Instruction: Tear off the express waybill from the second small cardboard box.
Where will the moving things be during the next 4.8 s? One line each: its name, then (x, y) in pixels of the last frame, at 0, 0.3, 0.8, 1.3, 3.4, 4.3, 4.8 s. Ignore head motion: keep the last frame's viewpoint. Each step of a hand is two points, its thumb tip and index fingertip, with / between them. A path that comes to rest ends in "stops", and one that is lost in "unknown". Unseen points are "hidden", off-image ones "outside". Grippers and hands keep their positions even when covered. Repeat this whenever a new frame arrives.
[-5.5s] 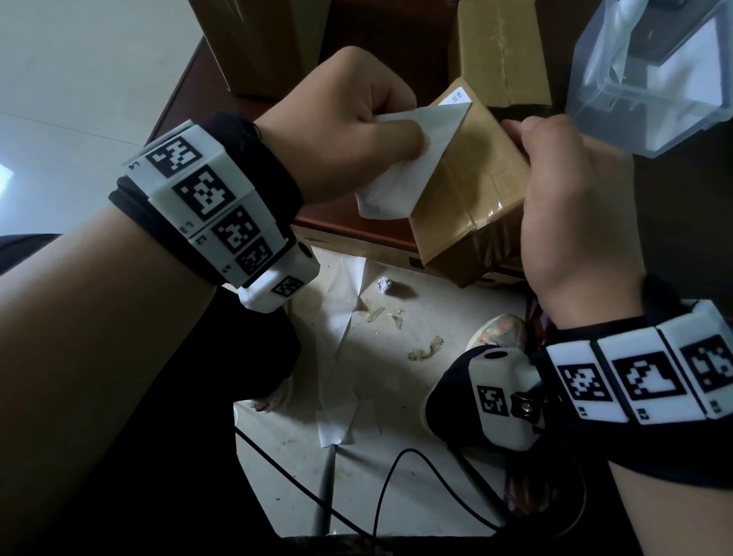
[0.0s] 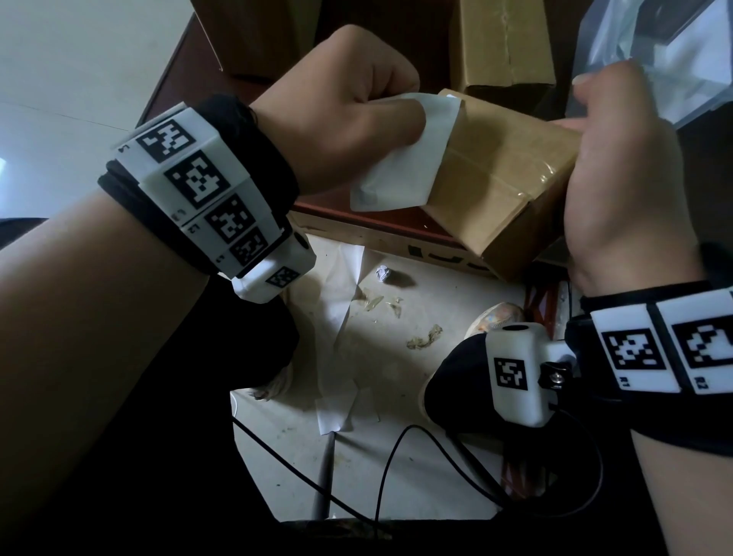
small brown cardboard box: hidden hidden hidden hidden hidden (486, 172) (472, 177)
white printed express waybill: hidden hidden hidden hidden hidden (443, 125) (418, 141)

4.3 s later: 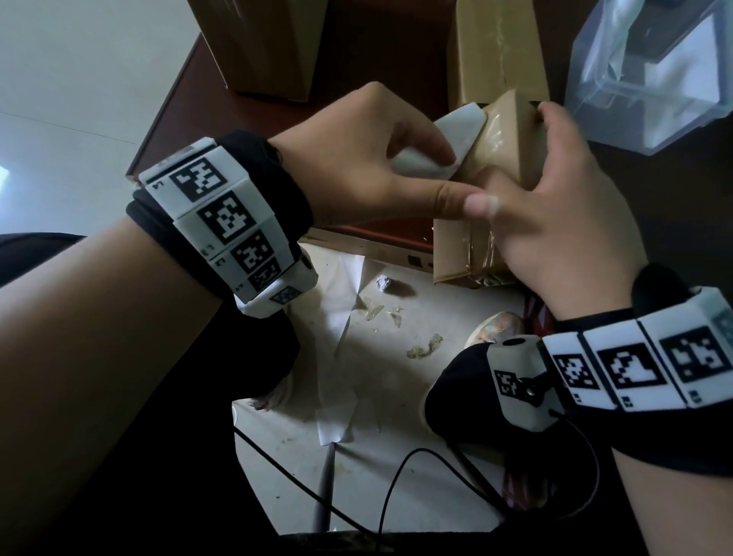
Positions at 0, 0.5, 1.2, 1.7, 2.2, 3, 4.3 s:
small brown cardboard box: (483, 187) (470, 191) (468, 190) (470, 186) (469, 188) (468, 192) (468, 196)
white printed express waybill: (441, 143) (416, 157) (411, 162) (415, 148) (411, 151) (410, 157) (410, 160)
left hand: (494, 184)/(464, 160) (439, 172)/(434, 157) (434, 163)/(412, 150) (437, 145)/(423, 143) (428, 144)/(424, 138) (425, 149)/(426, 149) (416, 151)/(440, 141)
right hand: (489, 161)/(543, 96) (478, 161)/(535, 100) (480, 161)/(533, 105) (485, 146)/(522, 100) (485, 145)/(516, 106) (477, 150)/(511, 110) (485, 156)/(525, 108)

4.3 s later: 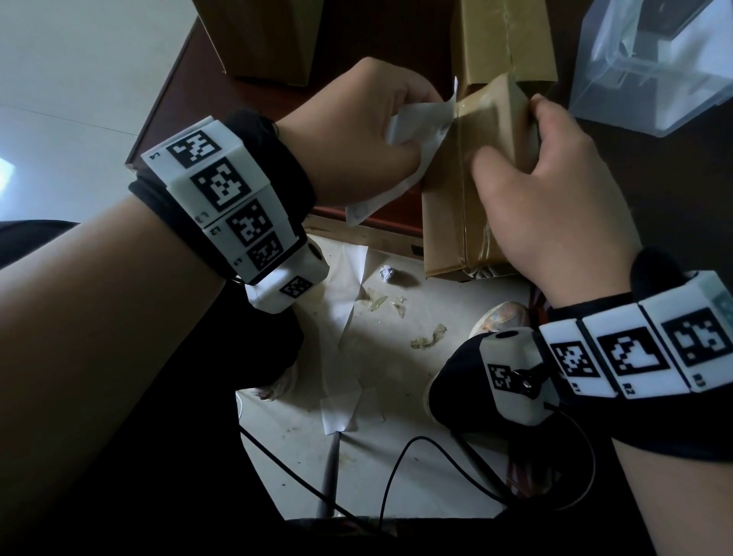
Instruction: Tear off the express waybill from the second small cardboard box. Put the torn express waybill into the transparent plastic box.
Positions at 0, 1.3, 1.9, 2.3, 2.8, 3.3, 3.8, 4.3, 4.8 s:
small brown cardboard box: (472, 180) (474, 180) (482, 181) (485, 182) (500, 166) (490, 152) (505, 161) stops
white printed express waybill: (412, 143) (411, 141) (409, 138) (404, 131) (411, 117) (446, 96) (549, 42) (608, 78) outside
left hand: (418, 134)/(443, 124) (415, 128)/(435, 100) (417, 124)/(444, 92) (407, 122)/(430, 87) (412, 100)/(405, 84) (449, 82)/(428, 82) (529, 38)/(519, 43) (656, 72)/(588, 69) outside/(522, 58)
right hand: (490, 137)/(531, 88) (488, 135)/(531, 88) (504, 130)/(493, 130) (506, 134)/(488, 150) (524, 128)/(526, 115) (517, 115)/(527, 116) (583, 1)/(535, 101) (691, 45)/(627, 95) (673, 1)/outside

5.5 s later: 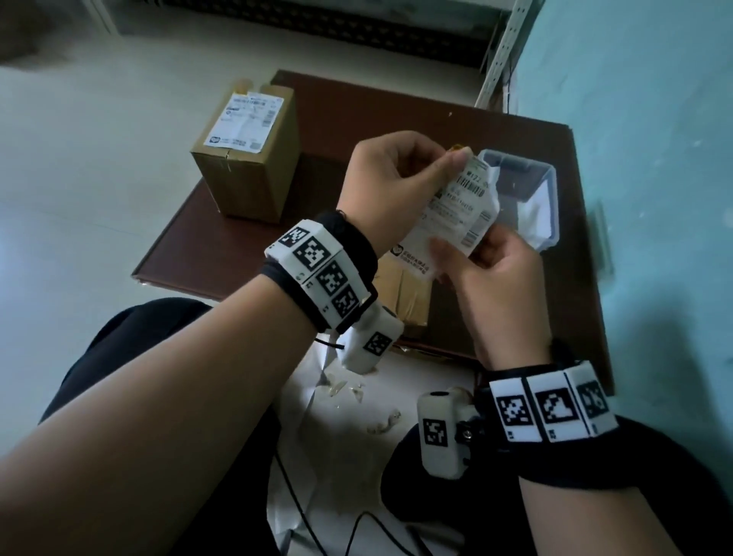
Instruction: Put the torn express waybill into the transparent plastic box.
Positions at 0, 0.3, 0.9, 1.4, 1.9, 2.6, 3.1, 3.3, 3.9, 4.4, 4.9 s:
white printed express waybill: (450, 214) (495, 197) (522, 180) (519, 193) (512, 208) (514, 209) (517, 207) (517, 205) (507, 207) stops
left hand: (462, 158)/(447, 174) (503, 142)/(492, 149) (511, 173)/(514, 156) (512, 178)/(501, 182) (509, 177)/(497, 175) (507, 177)/(496, 182) (505, 175)/(494, 179) (503, 169)/(494, 177) (495, 127)/(496, 142) (422, 136)/(424, 145) (374, 196)/(372, 209)
right hand: (434, 237)/(450, 221) (499, 225)/(502, 221) (546, 203)/(550, 194) (553, 209)/(539, 206) (551, 207)/(541, 221) (556, 210)/(545, 233) (565, 205)/(566, 220) (573, 194)/(559, 227) (568, 186)/(573, 213) (467, 143)/(444, 178) (429, 205)/(424, 229)

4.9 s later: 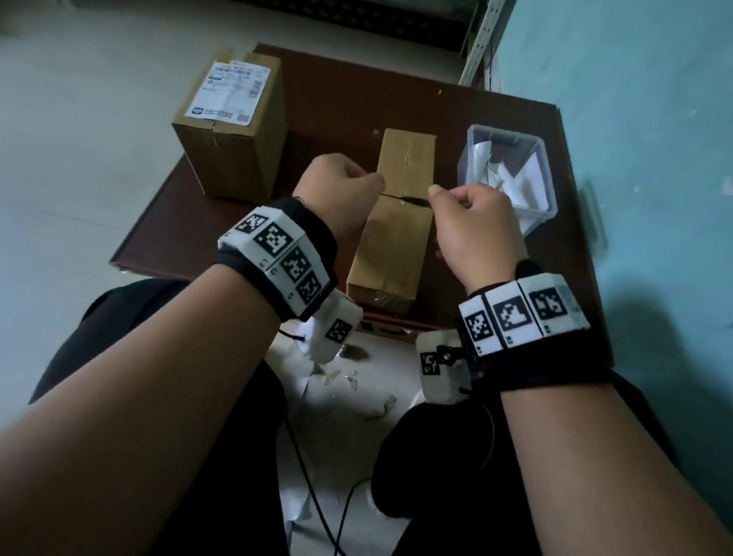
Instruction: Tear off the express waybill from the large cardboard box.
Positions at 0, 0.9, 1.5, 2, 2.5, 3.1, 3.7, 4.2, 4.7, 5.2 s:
small brown cardboard box: (391, 252) (402, 176) (389, 171) (386, 166) (394, 204) (406, 214) (401, 213) (399, 215) (400, 218) (394, 219)
left hand: (379, 170)/(375, 185) (386, 140)/(372, 144) (364, 128)/(370, 128) (354, 127)/(370, 142) (388, 162)/(391, 175) (395, 164)/(401, 182) (393, 162)/(395, 172) (385, 140)/(400, 172) (386, 157)/(391, 173) (386, 159)/(389, 172)
right hand: (437, 178)/(432, 203) (400, 159)/(436, 143) (405, 143)/(419, 138) (388, 190)/(412, 134) (398, 214)/(390, 180) (413, 193)/(400, 179) (402, 239)/(396, 188) (393, 235)/(393, 197) (391, 250)/(393, 200) (391, 242)/(394, 203)

